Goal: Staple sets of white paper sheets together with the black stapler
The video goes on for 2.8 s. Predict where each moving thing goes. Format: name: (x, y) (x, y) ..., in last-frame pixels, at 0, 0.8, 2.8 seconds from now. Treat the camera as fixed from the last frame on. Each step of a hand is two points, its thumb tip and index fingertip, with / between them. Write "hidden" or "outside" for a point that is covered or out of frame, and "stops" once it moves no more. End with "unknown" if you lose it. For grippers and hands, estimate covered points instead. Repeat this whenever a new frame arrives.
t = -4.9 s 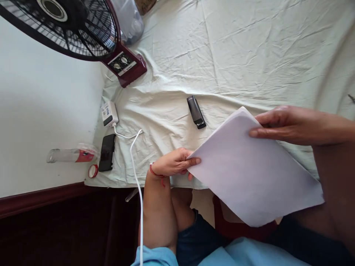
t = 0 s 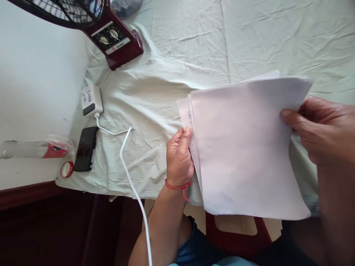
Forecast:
left hand: (193, 125)/(196, 127) (191, 127)/(192, 129) (197, 131)/(198, 128)
right hand: (279, 113)/(274, 104) (284, 111)/(283, 103) (276, 112)/(275, 109)

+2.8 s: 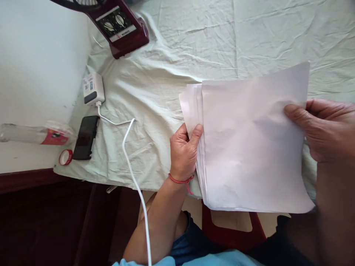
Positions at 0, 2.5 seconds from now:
stack of white paper sheets: (250, 142) (194, 93)
left hand: (204, 123)/(203, 121) (158, 113)/(172, 109)
right hand: (284, 108)/(282, 106) (275, 109)/(270, 100)

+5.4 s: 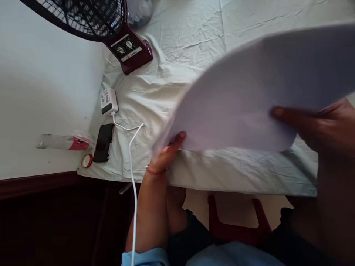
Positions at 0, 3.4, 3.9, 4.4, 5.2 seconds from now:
stack of white paper sheets: (250, 96) (267, 185) (268, 180) (271, 179) (244, 130)
left hand: (187, 136)/(185, 132) (200, 127)/(195, 114) (198, 128)/(207, 115) (200, 128)/(202, 114) (209, 131)/(207, 144)

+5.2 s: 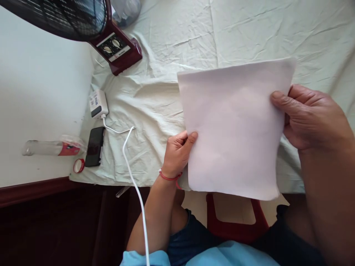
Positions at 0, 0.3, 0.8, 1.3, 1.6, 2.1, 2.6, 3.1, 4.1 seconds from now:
stack of white paper sheets: (234, 129) (224, 127) (230, 122) (229, 121) (225, 126) (228, 124) (226, 122) (226, 122) (221, 121)
left hand: (199, 132)/(198, 144) (195, 129)/(190, 132) (188, 125)/(186, 132) (184, 124)/(187, 130) (193, 129)/(189, 127) (187, 126)/(188, 126) (181, 126)/(184, 127) (189, 128)/(187, 127) (184, 129)/(183, 122)
right hand: (270, 94)/(265, 89) (246, 114)/(245, 107) (257, 110)/(254, 101) (257, 110)/(255, 98) (256, 108)/(256, 105) (260, 109)/(262, 111) (264, 105)/(265, 107) (261, 106)/(262, 108) (259, 105)/(262, 106)

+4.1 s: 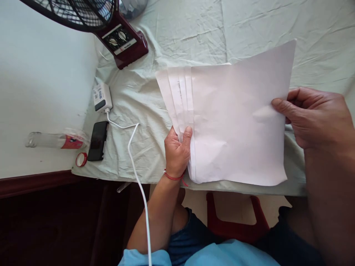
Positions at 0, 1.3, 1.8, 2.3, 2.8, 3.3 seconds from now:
stack of white paper sheets: (230, 120) (215, 119) (194, 115) (196, 113) (199, 111) (212, 106)
left hand: (191, 126)/(190, 119) (189, 125)/(185, 123) (163, 119)/(159, 112) unknown
right hand: (270, 104)/(274, 105) (269, 104)/(272, 101) (244, 187)/(240, 176) (223, 129)/(218, 134) (229, 121)/(218, 137) (236, 117)/(234, 110)

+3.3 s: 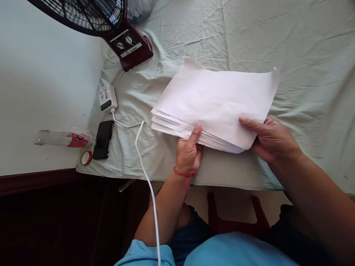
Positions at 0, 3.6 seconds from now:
stack of white paper sheets: (215, 106) (252, 185)
left hand: (202, 123)/(197, 117) (211, 170)/(194, 180)
right hand: (238, 115)/(236, 109) (287, 140)/(270, 124)

